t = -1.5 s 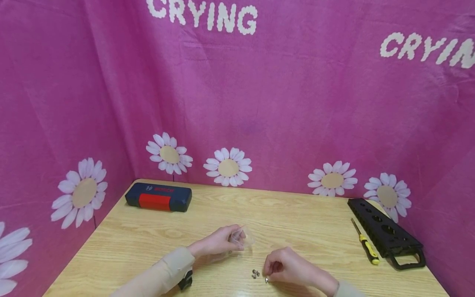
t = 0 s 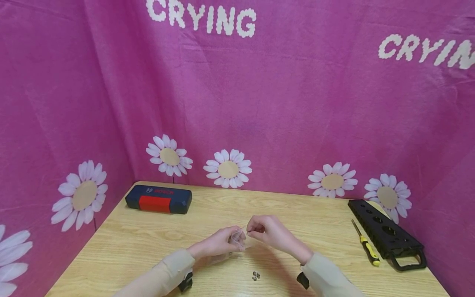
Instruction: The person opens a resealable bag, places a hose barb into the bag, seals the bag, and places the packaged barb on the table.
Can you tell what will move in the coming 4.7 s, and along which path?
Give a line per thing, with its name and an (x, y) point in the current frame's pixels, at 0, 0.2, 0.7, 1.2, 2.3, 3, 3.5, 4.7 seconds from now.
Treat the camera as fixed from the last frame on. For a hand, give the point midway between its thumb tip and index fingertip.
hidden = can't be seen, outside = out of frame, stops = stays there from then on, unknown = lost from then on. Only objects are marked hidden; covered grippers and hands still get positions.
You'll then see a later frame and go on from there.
small metal hose barb: (258, 276) (258, 276) (258, 276) (258, 276) (257, 271) (251, 234) hidden hidden
right hand: (251, 230) (247, 229) (254, 230) (264, 251) (261, 264) (256, 231) (252, 229) (260, 261)

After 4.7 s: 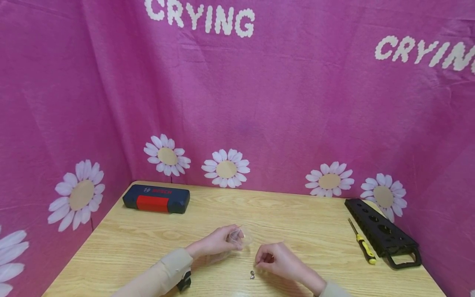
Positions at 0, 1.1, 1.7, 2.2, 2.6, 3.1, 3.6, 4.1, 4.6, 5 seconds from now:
small metal hose barb: (252, 273) (251, 274) (251, 271) (255, 253) (253, 236) (241, 233) hidden hidden hidden hidden
right hand: (259, 260) (254, 268) (255, 265) (258, 249) (257, 233) (246, 230) (249, 230) (258, 244) (254, 270) (252, 275)

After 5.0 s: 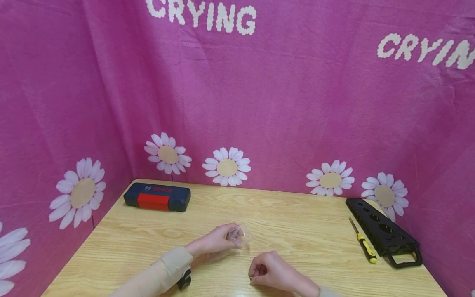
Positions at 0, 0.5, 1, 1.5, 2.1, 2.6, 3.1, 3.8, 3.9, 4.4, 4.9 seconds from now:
small metal hose barb: (251, 279) (250, 278) (256, 252) (249, 235) (238, 231) hidden hidden hidden hidden hidden hidden
left hand: (245, 237) (245, 237) (245, 238) (246, 237) (246, 235) (246, 237) (246, 236) (245, 237) (244, 239) (243, 227) (243, 221)
right hand: (253, 274) (254, 272) (259, 249) (253, 231) (243, 227) (249, 227) (255, 229) stops

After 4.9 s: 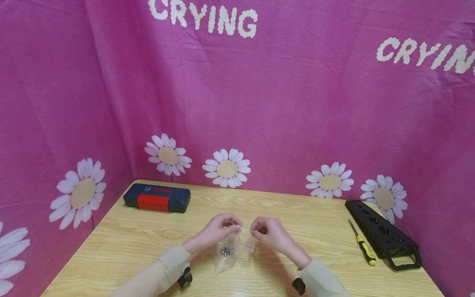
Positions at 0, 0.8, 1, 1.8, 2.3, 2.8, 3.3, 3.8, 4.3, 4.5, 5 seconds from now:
clear resealable plastic bag: (232, 247) (239, 247) (240, 247) (248, 244) stops
right hand: (254, 228) (259, 223) (260, 223) (261, 218) (264, 222) (265, 221) (268, 220) (267, 220) (264, 219) stops

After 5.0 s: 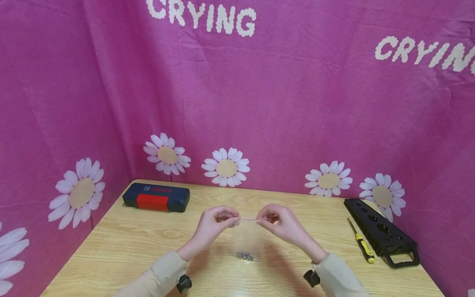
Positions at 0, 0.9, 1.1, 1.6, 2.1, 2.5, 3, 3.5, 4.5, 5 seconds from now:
right hand: (260, 218) (254, 217) (253, 218) (250, 217) (249, 217) (248, 218) (249, 218) (252, 218) (263, 217) (264, 215)

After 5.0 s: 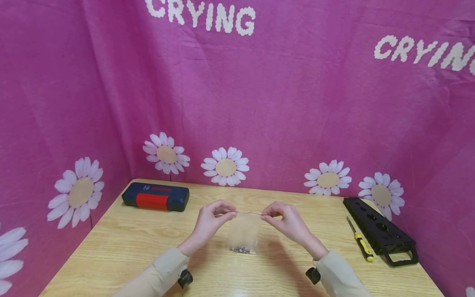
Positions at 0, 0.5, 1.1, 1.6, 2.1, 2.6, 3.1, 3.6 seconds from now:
clear resealable plastic bag: (244, 233) (247, 233) (258, 233) (269, 233) (273, 230) (271, 226) stops
left hand: (239, 209) (241, 209) (251, 210) (263, 212) (266, 205) (263, 198) (260, 202) (258, 203)
right hand: (264, 215) (267, 213) (277, 213) (289, 213) (291, 208) (287, 202) (283, 205) (281, 207)

